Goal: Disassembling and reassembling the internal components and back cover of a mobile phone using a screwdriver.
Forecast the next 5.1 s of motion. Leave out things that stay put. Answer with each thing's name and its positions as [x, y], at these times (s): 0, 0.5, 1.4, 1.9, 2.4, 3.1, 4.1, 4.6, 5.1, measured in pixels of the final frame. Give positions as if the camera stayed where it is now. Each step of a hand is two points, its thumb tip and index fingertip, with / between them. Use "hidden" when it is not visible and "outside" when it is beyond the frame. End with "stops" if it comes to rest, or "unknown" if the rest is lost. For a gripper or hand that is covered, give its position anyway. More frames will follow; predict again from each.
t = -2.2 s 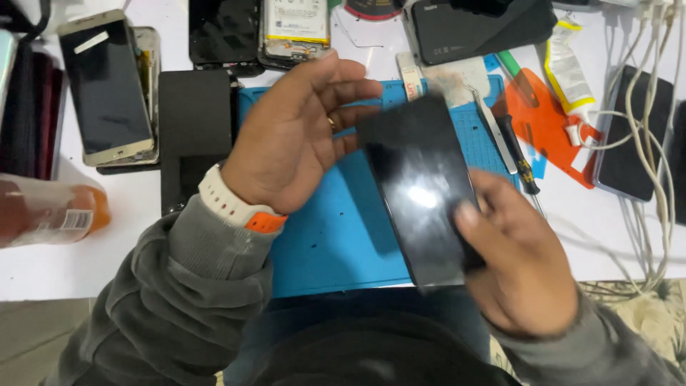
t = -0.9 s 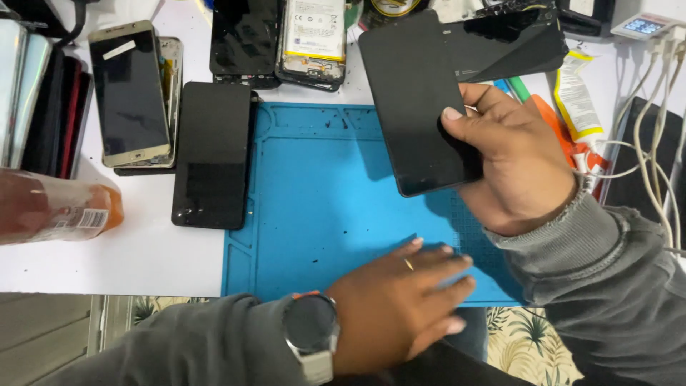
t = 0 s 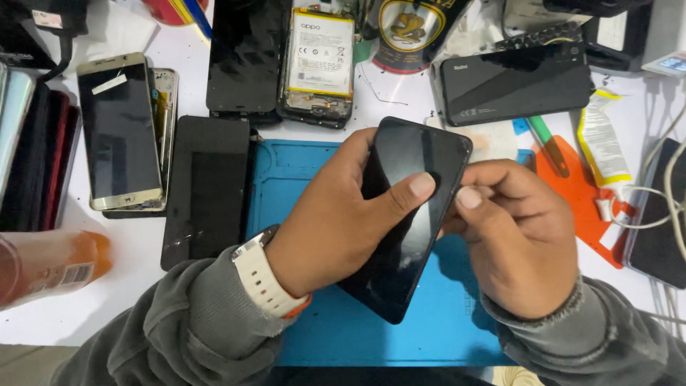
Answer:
black smartphone body: [405, 218] [406, 213] [393, 232] [385, 229] [386, 231] [389, 238] [402, 282] [422, 160] [381, 159]
left hand: [427, 176]/[413, 138] [426, 182]/[412, 137] [421, 202]/[407, 161] [405, 186]/[407, 149] [408, 180]/[406, 150] [442, 263]/[383, 128] [434, 336]/[437, 173] [420, 217]/[358, 114] [373, 175]/[272, 106]
right hand: [465, 193]/[455, 188] [469, 187]/[473, 171] [440, 211]/[441, 149] [412, 256]/[446, 129] [415, 263]/[453, 129] [460, 190]/[443, 167] [480, 260]/[403, 206] [552, 131]/[501, 110] [462, 211]/[473, 155]

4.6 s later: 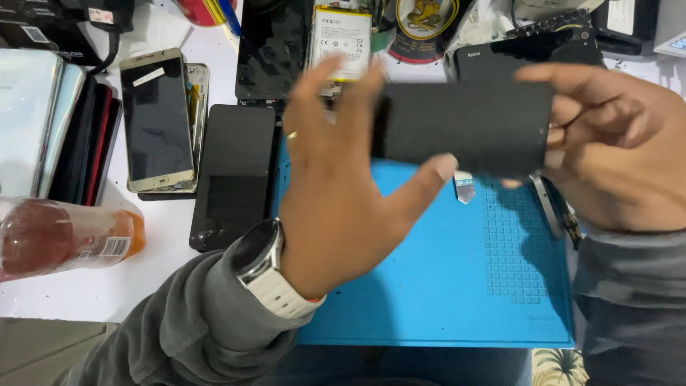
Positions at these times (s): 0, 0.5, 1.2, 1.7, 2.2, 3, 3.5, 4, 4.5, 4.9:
black smartphone body: [445, 127] [405, 128] [373, 141] [401, 165] [414, 192] [423, 224] [426, 234] [437, 258] [446, 124] [419, 119]
left hand: [448, 168]/[387, 75] [404, 124]/[302, 84] [422, 147]/[312, 67] [439, 180]/[371, 51] [440, 194]/[412, 79] [453, 238]/[444, 119] [451, 252]/[466, 134] [452, 297]/[474, 128] [410, 126]/[366, 67] [337, 89]/[324, 59]
right hand: [570, 94]/[518, 84] [485, 180]/[493, 125] [457, 223]/[449, 153] [446, 238]/[448, 233] [441, 217]/[447, 152] [483, 163]/[466, 133] [492, 174]/[467, 150] [509, 226]/[431, 186] [566, 159]/[525, 70] [504, 175]/[502, 81]

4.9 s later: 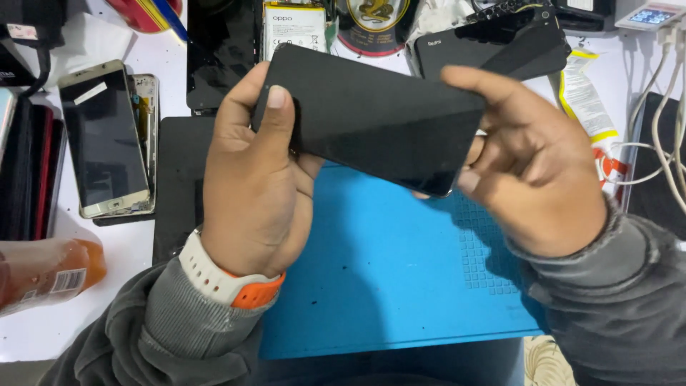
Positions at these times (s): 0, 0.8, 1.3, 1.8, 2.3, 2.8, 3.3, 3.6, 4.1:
black smartphone body: [369, 120] [341, 135] [327, 151] [336, 158] [355, 181] [345, 174] [347, 175] [351, 179] [384, 217]
left hand: [273, 98]/[266, 62] [364, 141]/[264, 83] [376, 149]/[265, 86] [390, 173]/[280, 70] [408, 211]/[323, 71] [391, 197]/[312, 64] [388, 200]/[319, 67] [388, 204]/[320, 66] [402, 254]/[380, 99]
right hand: [461, 172]/[452, 74] [424, 202]/[425, 134] [417, 212]/[401, 168] [415, 224]/[386, 162] [404, 234]/[397, 223] [400, 243]/[371, 168] [410, 254]/[356, 159] [418, 252]/[364, 145] [440, 156]/[422, 118]

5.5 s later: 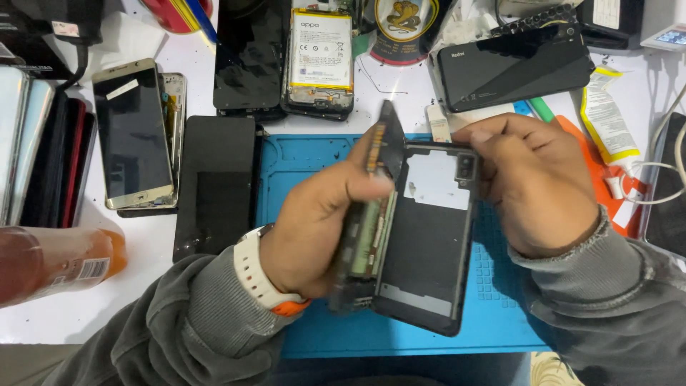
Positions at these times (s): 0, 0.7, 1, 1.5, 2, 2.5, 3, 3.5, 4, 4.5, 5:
black smartphone body: [370, 209] [369, 205] [363, 220] [364, 256] stops
phone back cover with grey inner lining: [427, 238] [453, 234] [446, 248] [437, 264] [446, 255] stops
black and yellow screwdriver: [547, 205] [547, 205] [547, 205] [547, 205] [547, 205] [547, 205] [554, 217] [539, 100] [429, 106] [423, 113] [431, 139]
left hand: [384, 184]/[411, 137] [365, 178]/[372, 126] [373, 186]/[364, 125] [391, 223]/[343, 188] [353, 154]/[337, 152] [348, 134]/[343, 139] [361, 143]/[353, 152] [463, 355]/[454, 351] outside/[424, 362] unknown
right hand: [477, 141]/[460, 136] [473, 151]/[456, 150] [455, 168]/[446, 166] [433, 186]/[430, 182] [458, 166]/[458, 158] [569, 91]/[570, 92] [535, 179]/[561, 191] [527, 113]/[532, 73] [454, 157]/[479, 80] [440, 163]/[449, 89] [430, 182]/[440, 142]

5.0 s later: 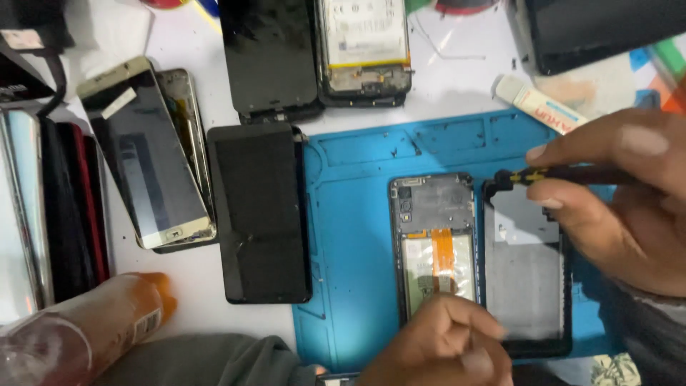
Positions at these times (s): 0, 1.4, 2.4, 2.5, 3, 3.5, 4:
black smartphone body: [435, 257] [435, 257] [477, 277] [471, 281] [447, 285] stops
black and yellow screwdriver: [573, 174] [598, 199] [590, 184] [588, 188] hidden hidden hidden
left hand: [481, 342]/[500, 326] [418, 189]/[420, 162] [468, 314]/[454, 206] [456, 314]/[465, 200] [430, 297]/[461, 205] [430, 295]/[460, 203] [431, 291]/[461, 199]
right hand: [539, 204]/[551, 147] [529, 207]/[603, 141] [530, 184]/[594, 107] [532, 190]/[572, 120] [596, 268]/[540, 267] [590, 242]/[557, 251] [599, 236]/[546, 249]

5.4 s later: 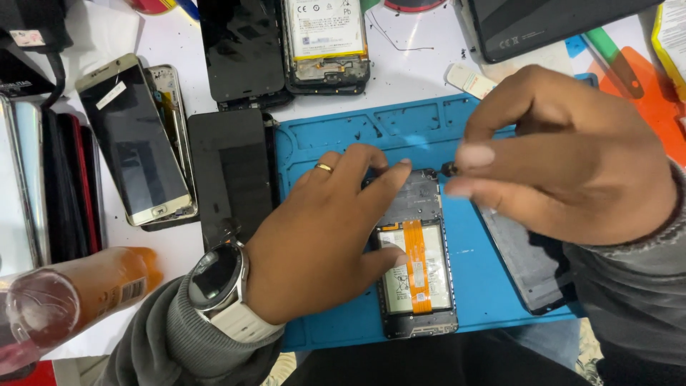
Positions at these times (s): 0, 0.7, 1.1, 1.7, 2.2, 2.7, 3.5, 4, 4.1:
black smartphone body: [415, 252] [412, 254] [410, 254] [409, 255] [412, 254] [413, 254] [407, 238] stops
phone back cover with grey inner lining: [525, 247] [525, 247] [525, 247] [525, 247] [525, 247] [525, 235] [481, 225] stops
black and yellow screwdriver: [452, 168] [444, 173] [431, 168] [423, 165] [456, 141] [502, 140] [504, 108] [541, 140] [521, 155]
left hand: [397, 258]/[404, 167] [396, 261]/[400, 171] [400, 263]/[396, 175] [398, 265]/[397, 176] [399, 265]/[400, 169] [397, 258]/[398, 169] [387, 236]/[396, 153] stops
right hand: [465, 197]/[459, 158] [442, 186]/[439, 163] [444, 174]/[456, 166] [442, 175]/[455, 163] [470, 169]/[480, 159] [496, 159]/[482, 133] [472, 110]/[488, 99] [504, 165]/[558, 45] [501, 174]/[518, 89]

